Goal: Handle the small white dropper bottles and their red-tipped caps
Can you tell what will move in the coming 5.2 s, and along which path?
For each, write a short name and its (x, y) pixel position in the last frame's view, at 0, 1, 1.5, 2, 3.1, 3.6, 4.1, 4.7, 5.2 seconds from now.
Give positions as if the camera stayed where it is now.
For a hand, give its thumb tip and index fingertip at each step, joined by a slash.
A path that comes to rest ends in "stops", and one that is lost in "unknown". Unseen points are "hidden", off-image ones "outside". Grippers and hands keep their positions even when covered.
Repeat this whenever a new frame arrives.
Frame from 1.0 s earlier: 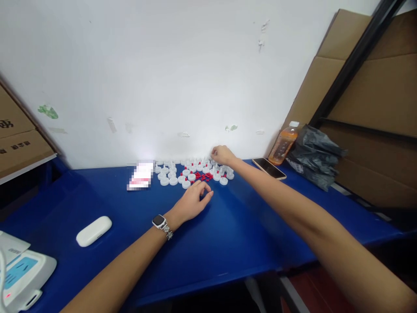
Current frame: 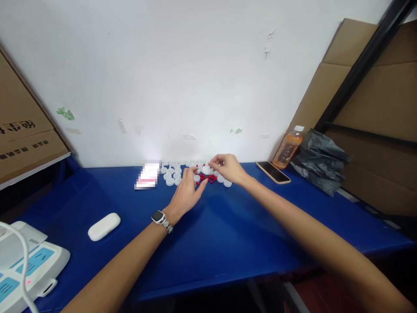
white nozzle cap: (206, 170) (203, 186) (206, 188) (208, 188) (210, 184) (214, 157) (211, 164) stops
white nozzle cap: hidden hidden hidden hidden hidden hidden hidden (213, 162) (198, 189)
small red tip: hidden (209, 178) (211, 178) (212, 179) (212, 180) (217, 152) hidden hidden (212, 159)
left hand: (206, 181)/(201, 172) (207, 188)/(203, 194) (210, 190)/(206, 194) (212, 190)/(208, 195) (213, 187)/(211, 190) (213, 195)/(210, 197) (212, 196)/(210, 197) (211, 192)/(208, 192) (205, 191)/(203, 194)
right hand: (209, 163)/(210, 166) (212, 180)/(212, 181) (212, 177)/(213, 179) (214, 175)/(215, 178) (211, 178)/(214, 181) (219, 153)/(217, 154) (213, 158)/(212, 158) (216, 156)/(215, 158) (212, 174)/(212, 179)

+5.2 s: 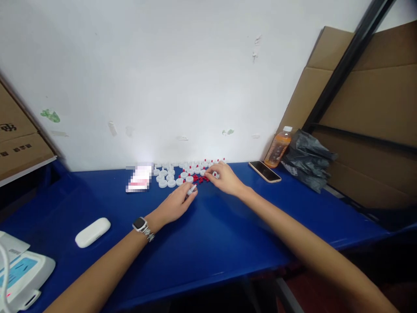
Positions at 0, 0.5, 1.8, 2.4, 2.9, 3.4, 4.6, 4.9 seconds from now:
white nozzle cap: (192, 190) (190, 192) (196, 195) (196, 193) (195, 197) (193, 195) (209, 164) (211, 165)
small red tip: hidden (199, 180) (200, 190) (203, 189) hidden hidden hidden hidden
left hand: (198, 192)/(197, 195) (196, 194)/(192, 199) (202, 197)/(202, 194) (204, 191)/(205, 193) (201, 184)/(206, 184) (207, 198)/(205, 197) (208, 200)/(200, 207) (208, 200)/(200, 206)
right hand: (205, 175)/(205, 180) (200, 182)/(201, 182) (200, 191)/(204, 193) (202, 190)/(206, 193) (199, 194)/(202, 198) (200, 202)/(195, 189) (211, 159)/(209, 159) (212, 164)/(214, 163)

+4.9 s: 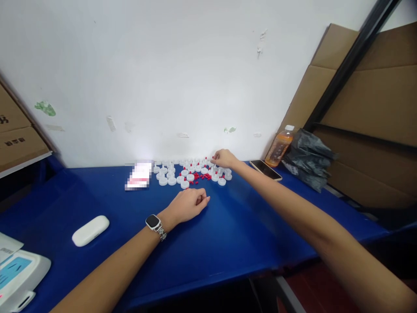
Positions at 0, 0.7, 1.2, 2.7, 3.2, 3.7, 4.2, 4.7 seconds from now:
white nozzle cap: (212, 163) (210, 159) (203, 174) (210, 164) (209, 165) hidden hidden hidden
white nozzle cap: hidden hidden hidden hidden (216, 166) (204, 180) (188, 188) (190, 189)
small red tip: hidden (209, 155) (204, 168) (212, 159) hidden hidden hidden hidden
left hand: (210, 198)/(202, 205) (207, 186)/(204, 184) (208, 177)/(205, 175) (208, 192)/(205, 196) (208, 193)/(205, 196) (206, 188)/(202, 174) (192, 193)/(187, 196) (196, 192)/(192, 193)
right hand: (213, 162)/(215, 161) (211, 156)/(210, 157) (204, 167)/(206, 169) (216, 164)/(215, 165) (218, 162)/(214, 163) (207, 175)/(208, 176) (199, 185)/(197, 183) (200, 182)/(202, 182)

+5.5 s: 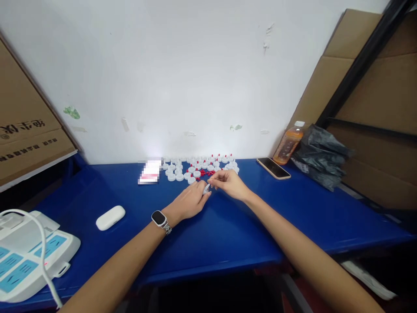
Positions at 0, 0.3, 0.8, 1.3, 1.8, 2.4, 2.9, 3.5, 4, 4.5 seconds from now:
white nozzle cap: (207, 189) (207, 189) (208, 189) (225, 159) (222, 163) hidden hidden hidden hidden hidden
white nozzle cap: hidden hidden hidden hidden hidden hidden hidden (227, 163) (213, 176) (205, 188)
small red tip: (209, 183) (210, 183) (210, 183) (226, 154) hidden hidden hidden hidden hidden hidden
small red tip: hidden hidden hidden hidden hidden (208, 173) (234, 159) (240, 161) (219, 172) (213, 180)
left hand: (210, 193)/(207, 194) (211, 195)/(207, 196) (214, 193)/(211, 193) (221, 191)/(220, 189) (212, 191)/(211, 193) (211, 191)/(208, 193) (213, 183)/(212, 187) (227, 166)/(227, 166) (215, 171)/(210, 174) (214, 189)/(211, 181)
right hand: (208, 181)/(210, 184) (208, 184)/(211, 186) (207, 184)/(211, 187) (227, 155)/(227, 156) (219, 158)/(220, 157) (210, 174)/(211, 175) (233, 159)/(233, 162) (239, 160)/(239, 163) (221, 168)/(221, 171) (214, 178)/(214, 181)

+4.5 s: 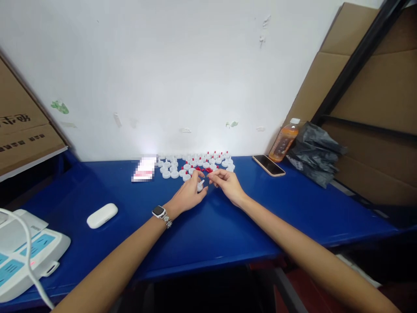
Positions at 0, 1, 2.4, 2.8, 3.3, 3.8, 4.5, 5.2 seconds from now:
white nozzle cap: (200, 185) (220, 165) hidden hidden hidden hidden hidden hidden
white nozzle cap: hidden hidden (205, 168) (196, 182) (196, 183) (196, 183) (197, 185) (198, 187)
small red tip: (208, 177) (223, 159) hidden hidden hidden hidden hidden hidden
small red tip: hidden hidden hidden hidden (210, 170) (201, 175) (204, 172) (197, 181)
left hand: (209, 186)/(206, 178) (218, 183)/(213, 175) (205, 179)/(201, 173) (203, 182)/(205, 184) (204, 184)/(204, 181) (206, 183)/(200, 189) (207, 183)/(196, 194) (202, 191)/(200, 183)
right hand: (208, 175)/(209, 178) (224, 160)/(223, 163) (207, 164)/(209, 167) (212, 170)/(210, 171) (212, 171)/(211, 171) (202, 176)/(202, 178) (204, 171)/(205, 173) (196, 181)/(198, 184)

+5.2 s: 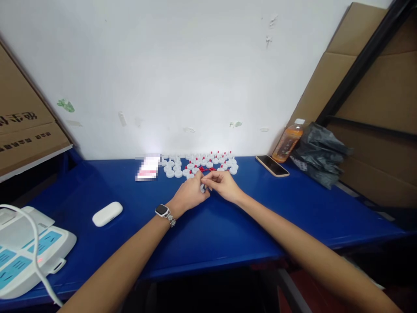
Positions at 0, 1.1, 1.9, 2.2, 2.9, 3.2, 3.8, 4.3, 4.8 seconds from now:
white nozzle cap: (203, 187) (218, 162) hidden hidden hidden hidden hidden hidden hidden
white nozzle cap: hidden (233, 170) (233, 170) (233, 169) (215, 184) (207, 187) (208, 188) (206, 185) (206, 184)
small red tip: (202, 181) (217, 156) hidden hidden hidden hidden hidden hidden hidden
left hand: (206, 191)/(205, 183) (219, 190)/(213, 195) (218, 188)/(212, 194) (227, 184)/(220, 189) (220, 184)/(216, 190) (215, 188)/(207, 193) (216, 190)/(208, 193) (214, 185)/(208, 190) (215, 186)/(209, 189)
right hand: (202, 181)/(203, 184) (219, 159)/(218, 160) (230, 157)/(229, 160) (234, 169)/(233, 166) (221, 178)/(219, 182) (217, 171)/(217, 171) (214, 169)/(215, 170) (214, 171)/(215, 171) (213, 174)/(213, 175)

